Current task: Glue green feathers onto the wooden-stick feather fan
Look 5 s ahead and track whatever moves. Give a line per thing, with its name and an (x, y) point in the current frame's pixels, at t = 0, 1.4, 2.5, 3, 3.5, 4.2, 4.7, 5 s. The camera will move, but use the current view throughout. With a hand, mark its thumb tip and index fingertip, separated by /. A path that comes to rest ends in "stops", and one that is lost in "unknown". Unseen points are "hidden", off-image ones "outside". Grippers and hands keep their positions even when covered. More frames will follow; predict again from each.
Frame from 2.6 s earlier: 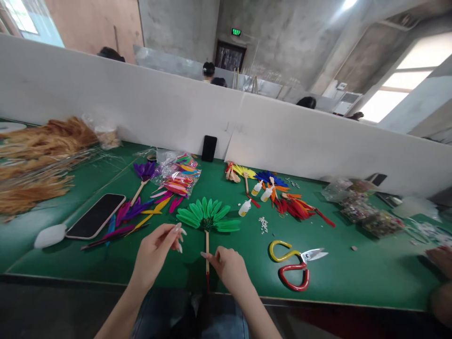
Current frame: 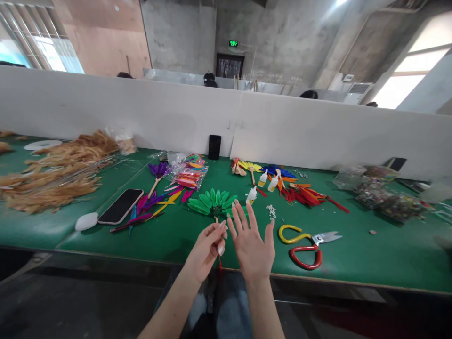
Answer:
left hand: (226, 225)/(225, 233) (223, 223)/(228, 229) (214, 222)/(231, 217) (213, 225)/(234, 218) (201, 236)/(211, 210) (202, 231)/(225, 217) (193, 263)/(212, 250) (183, 255)/(183, 232)
right hand: (273, 220)/(250, 202) (274, 224)/(251, 207) (229, 237)/(226, 227) (215, 230)/(211, 234) (225, 230)/(218, 241) (223, 224)/(224, 234) (251, 260)/(252, 275) (298, 293)/(301, 298)

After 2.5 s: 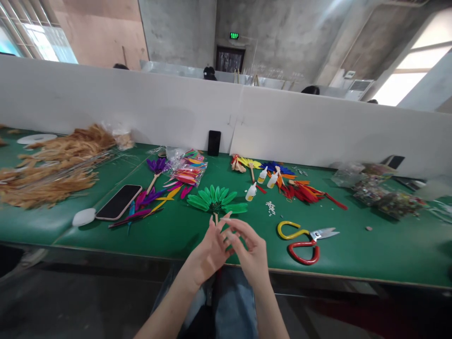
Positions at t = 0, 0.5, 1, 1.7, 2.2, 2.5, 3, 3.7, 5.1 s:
bunch of loose multicolored feathers: (148, 202) (148, 202) (148, 202) (148, 202) (148, 202) (148, 202) (148, 202) (148, 202) (156, 178)
left hand: (214, 219)/(231, 214) (212, 221)/(234, 215) (201, 233)/(211, 207) (202, 227)/(225, 214) (192, 260)/(212, 246) (182, 251)/(182, 229) (190, 249)/(188, 229) (157, 209)/(153, 208) (150, 208)/(144, 211)
right hand: (229, 234)/(226, 223) (215, 227)/(211, 230) (225, 227)/(217, 238) (222, 221)/(224, 231) (251, 256)/(251, 271) (297, 288)/(298, 293) (229, 253)/(222, 236) (260, 246)/(257, 230) (248, 228)/(247, 223)

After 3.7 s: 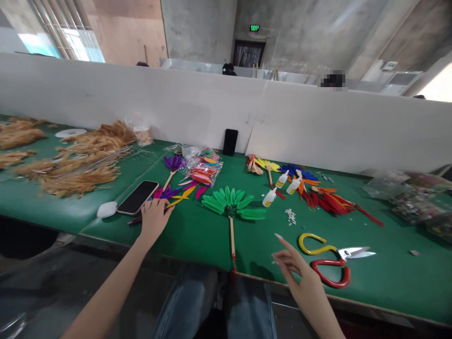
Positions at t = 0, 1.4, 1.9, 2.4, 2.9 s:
bunch of loose multicolored feathers: (169, 196) (174, 184) (168, 184) (172, 187) (186, 178)
left hand: (173, 207)/(169, 205) (166, 206)/(160, 207) (152, 202)/(150, 203) (158, 201)/(159, 204) (181, 175)/(182, 178)
right hand: (281, 260)/(277, 241) (267, 237)/(265, 231) stops

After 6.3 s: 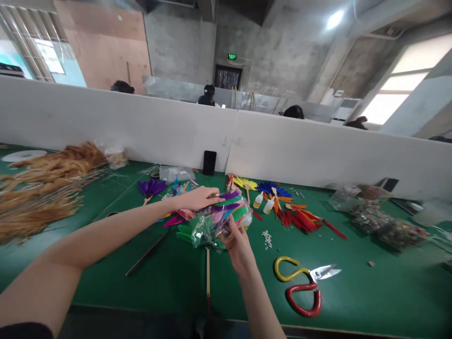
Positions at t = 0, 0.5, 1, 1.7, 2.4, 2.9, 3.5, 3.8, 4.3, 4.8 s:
clear bag of purple, green and mixed feathers: (222, 213) (166, 182) (148, 191) (126, 223) (214, 216) (223, 221) (221, 227) (218, 226) stops
clear bag of pink and orange feathers: (227, 226) (203, 201) (184, 194) (162, 186) (157, 185) stops
left hand: (222, 198)/(214, 202) (164, 173)/(163, 179) (136, 177)/(138, 184) (107, 211)/(111, 212) (173, 222)/(177, 219) (190, 230)/(196, 221) (204, 226)/(203, 227) (200, 225)/(198, 228) (201, 228)/(199, 235) (191, 230)/(194, 232)
right hand: (233, 217)/(231, 209) (199, 200)/(204, 199) unknown

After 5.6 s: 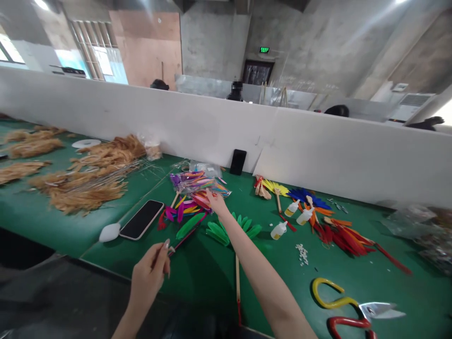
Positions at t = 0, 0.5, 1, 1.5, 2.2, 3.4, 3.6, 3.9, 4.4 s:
single green feather: (189, 226) (252, 249) (230, 273) (199, 243) (207, 241) (209, 242) stops
left hand: (169, 245)/(170, 251) (227, 265)/(224, 276) (235, 264)/(230, 268) (203, 229)/(203, 228) (212, 229)/(204, 234) (216, 231)/(205, 234) stops
right hand: (206, 193)/(207, 191) (242, 246)/(229, 257) (234, 290)/(229, 305) (236, 263)/(236, 240) (234, 263)/(234, 241) (237, 264)/(237, 242) stops

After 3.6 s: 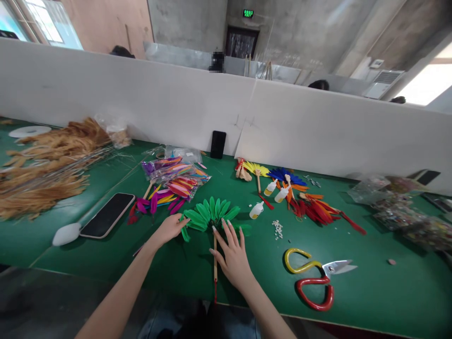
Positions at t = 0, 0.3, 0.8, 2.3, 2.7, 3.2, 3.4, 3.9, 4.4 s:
single green feather: (184, 232) (185, 232) (184, 234) (179, 225) (180, 235) (184, 231) (183, 230) (197, 230) (204, 258)
left hand: (192, 219)/(181, 224) (192, 219)/(182, 226) (192, 220)/(182, 225) (184, 213)/(181, 217) (188, 222)/(184, 226) (191, 218)/(185, 224) (189, 217)/(185, 222) (203, 215)/(202, 210) (214, 239)/(221, 229)
right hand: (213, 249)/(213, 229) (214, 249)/(213, 229) (214, 249)/(212, 228) (214, 249)/(212, 229) (213, 249)/(212, 229) (213, 250)/(212, 229) (213, 250)/(212, 229) (232, 243)/(225, 247) (246, 224)/(247, 231)

